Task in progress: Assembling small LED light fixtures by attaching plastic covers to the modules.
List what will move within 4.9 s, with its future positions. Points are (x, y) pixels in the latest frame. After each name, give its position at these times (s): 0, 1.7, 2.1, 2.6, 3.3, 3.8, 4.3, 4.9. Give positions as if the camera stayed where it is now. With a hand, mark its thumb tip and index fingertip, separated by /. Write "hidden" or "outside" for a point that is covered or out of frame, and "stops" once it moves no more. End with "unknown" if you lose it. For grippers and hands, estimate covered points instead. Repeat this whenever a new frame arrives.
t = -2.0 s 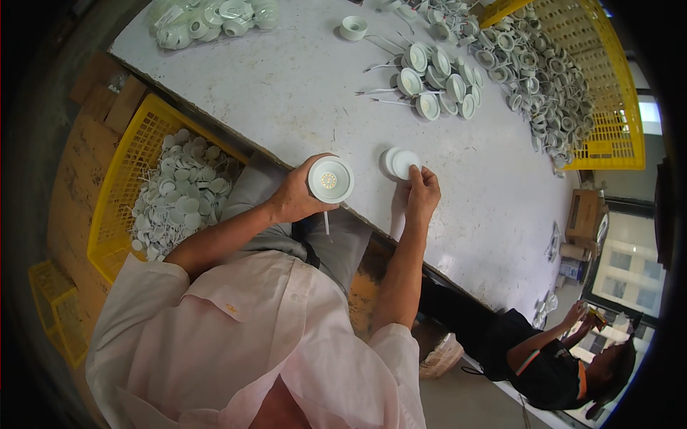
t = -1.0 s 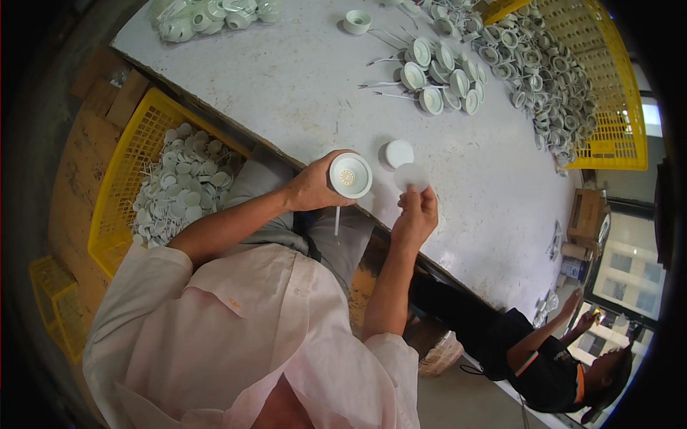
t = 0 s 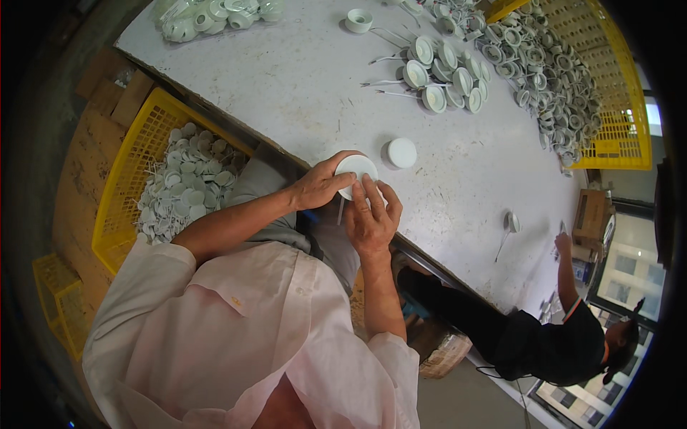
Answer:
white LED module with wire: (512, 222) (497, 213) (350, 164) (316, 159) (327, 165) (344, 168) (342, 168) (340, 172)
round frosted plastic cover: hidden hidden (402, 151) (403, 153) (420, 161) (406, 177) (349, 173) (345, 173)
left hand: (353, 176)/(364, 158) (194, 162)/(194, 160) (357, 198)/(354, 146) (334, 192)/(327, 150) (337, 198)/(334, 155) (350, 196)/(350, 152) (353, 192)/(357, 157) (344, 176)/(354, 154)
right hand: (355, 202)/(356, 183) (472, 231)/(471, 232) (352, 200)/(353, 198) (409, 157)/(422, 157) (432, 165)/(427, 173) (411, 185)/(412, 179) (361, 201)/(359, 183) (347, 201)/(349, 177)

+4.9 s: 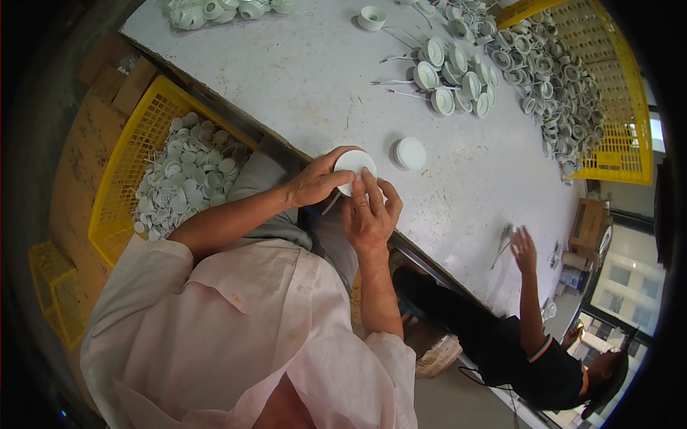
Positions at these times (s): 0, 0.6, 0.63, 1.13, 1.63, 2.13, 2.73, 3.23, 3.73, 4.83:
white LED module with wire: (354, 173) (304, 160) (287, 154) (170, 172) hidden hidden hidden hidden hidden hidden
round frosted plastic cover: (354, 172) (310, 161) (292, 154) (170, 172) hidden hidden hidden hidden hidden hidden
white LED module with wire: (509, 233) (509, 233) (509, 233) (511, 233) (469, 202) (338, 163) (342, 169) (359, 172) (365, 177) (361, 186)
round frosted plastic cover: hidden hidden hidden hidden hidden (409, 150) (427, 166) (403, 176) (360, 178) (357, 185)
left hand: (351, 174)/(362, 152) (310, 158)/(321, 143) (288, 146)/(299, 134) (164, 168)/(166, 164) (287, 193)/(294, 165) (349, 192)/(343, 149) (345, 198)/(341, 156) (356, 200)/(360, 156) (359, 185)/(364, 161) (355, 184)/(366, 167)
right hand: (352, 200)/(356, 176) (375, 203)/(387, 186) (402, 202)/(416, 187) (495, 248)/(497, 250) (447, 226)/(447, 225) (401, 184)/(407, 181) (435, 172)/(429, 176) (404, 194)/(409, 182) (357, 204)/(361, 186) (356, 202)/(358, 193)

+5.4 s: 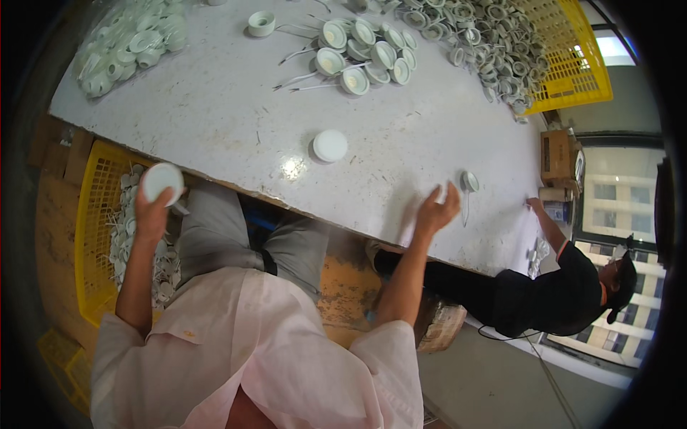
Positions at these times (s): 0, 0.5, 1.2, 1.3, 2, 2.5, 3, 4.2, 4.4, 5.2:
white LED module with wire: (469, 181) (466, 185) (297, 172) (288, 169) (242, 153) (253, 173) (262, 180) (270, 184) stops
round frosted plastic cover: hidden hidden hidden hidden (332, 144) (349, 144) (354, 152) (355, 170) (346, 176) (282, 181)
left hand: (168, 186)/(163, 168) (118, 232)/(118, 232) (307, 202)/(296, 150) (302, 199)/(289, 148) (269, 178)/(246, 133) (274, 196)/(259, 152) (279, 201)/(267, 157) (283, 205)/(275, 160) (285, 205)/(276, 159) (281, 195)/(281, 160)
right hand: (437, 190)/(448, 184) (459, 204)/(460, 205) (311, 210)/(310, 206) (303, 212)/(301, 208) (331, 172)/(344, 164) (357, 145)/(357, 150) (366, 155)/(362, 159) (358, 174)/(359, 171) (349, 177)/(352, 175) (289, 182)/(300, 176)

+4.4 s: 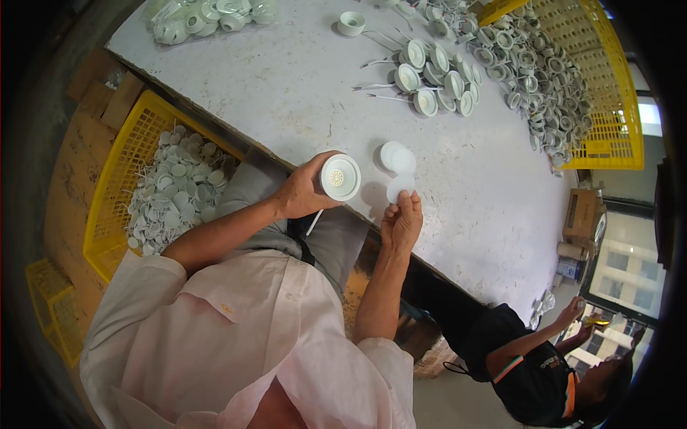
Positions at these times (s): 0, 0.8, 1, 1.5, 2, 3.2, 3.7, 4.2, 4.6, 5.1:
white LED module with wire: (340, 177) (343, 179) (341, 181) (340, 184) (203, 161) hidden hidden hidden hidden hidden
round frosted plastic cover: (401, 190) (343, 179) (341, 181) (340, 184) (203, 161) hidden hidden hidden hidden hidden
white LED module with wire: hidden hidden hidden hidden (471, 229) (356, 190) (317, 179) (321, 190) (332, 184) (338, 186)
round frosted plastic cover: hidden hidden hidden hidden hidden (401, 162) (401, 162) (415, 177) (382, 196) (339, 187)
left hand: (342, 202)/(343, 156) (341, 192)/(347, 159) (338, 191)/(346, 159) (334, 191)/(346, 163) (194, 152)/(199, 144) (347, 222)/(352, 166) (323, 207)/(317, 159) (324, 215)/(322, 169) (334, 209)/(337, 163) (335, 211)/(340, 164)
right hand: (404, 191)/(406, 190) (350, 181)/(359, 178) (346, 181)/(357, 178) (344, 182)/(356, 193) (449, 230)/(450, 238) (350, 211)/(352, 201) (412, 176)/(417, 178) (419, 178)/(414, 181) (388, 196)/(383, 195) (350, 189)/(352, 181)

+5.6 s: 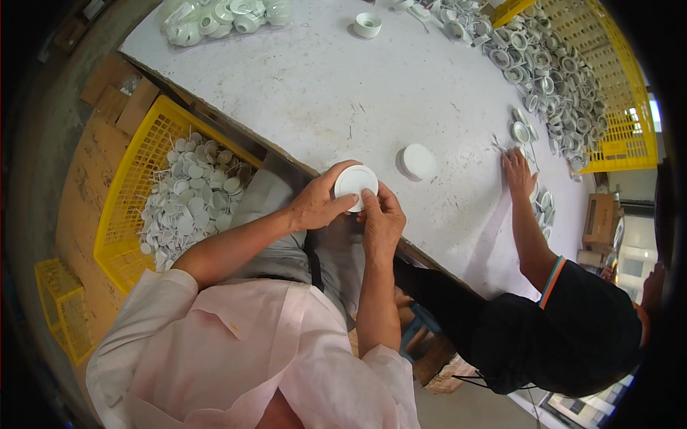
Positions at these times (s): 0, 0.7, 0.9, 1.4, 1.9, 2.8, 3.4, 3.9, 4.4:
white LED module with wire: (355, 188) (350, 190) (346, 189) (182, 185) hidden hidden hidden hidden hidden
round frosted plastic cover: (355, 188) (351, 191) (346, 190) (182, 185) hidden hidden hidden hidden hidden
left hand: (354, 198)/(358, 167) (344, 198)/(353, 168) (341, 194)/(345, 167) (183, 186)/(175, 178) (196, 214)/(187, 206) (276, 140)/(279, 129) outside (221, 7)/(207, 4) (217, 39)/(224, 1)
right hand: (365, 190)/(371, 182) (358, 191)/(370, 193) (356, 191)/(368, 194) (399, 166)/(437, 152) (412, 163)/(432, 148) (417, 224)/(445, 212) (421, 221)/(439, 211) (422, 224)/(435, 214) (419, 222)/(429, 211)

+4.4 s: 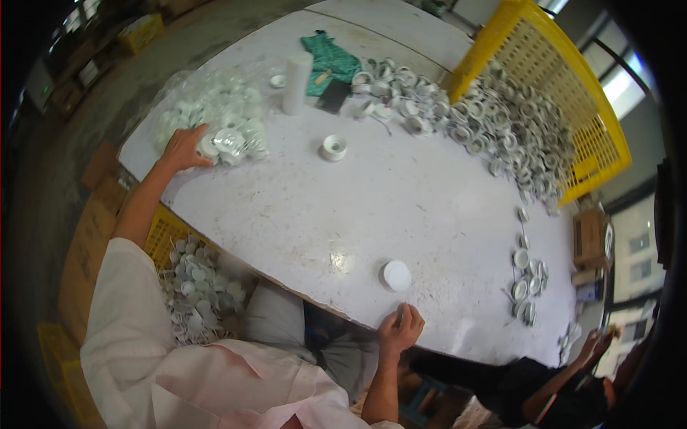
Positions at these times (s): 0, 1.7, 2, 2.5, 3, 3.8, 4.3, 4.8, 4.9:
white LED module with wire: hidden hidden hidden hidden (487, 301) (469, 292) (347, 311) (338, 306) (340, 306)
left hand: (205, 167)/(206, 126) (387, 266)/(384, 250) (382, 260)/(380, 250) (365, 265)/(366, 255) (348, 276)/(352, 266) (370, 312)/(380, 296) (343, 333)/(351, 294) (336, 329)/(340, 287) (337, 329)/(341, 287)
right hand: (399, 316)/(405, 307) (384, 284)/(408, 270) (378, 283)/(407, 269) (399, 306)/(416, 297) (472, 297)/(471, 310) (455, 297)/(481, 296) (366, 322)/(382, 299) (405, 268)/(412, 270) (410, 269)/(413, 273)

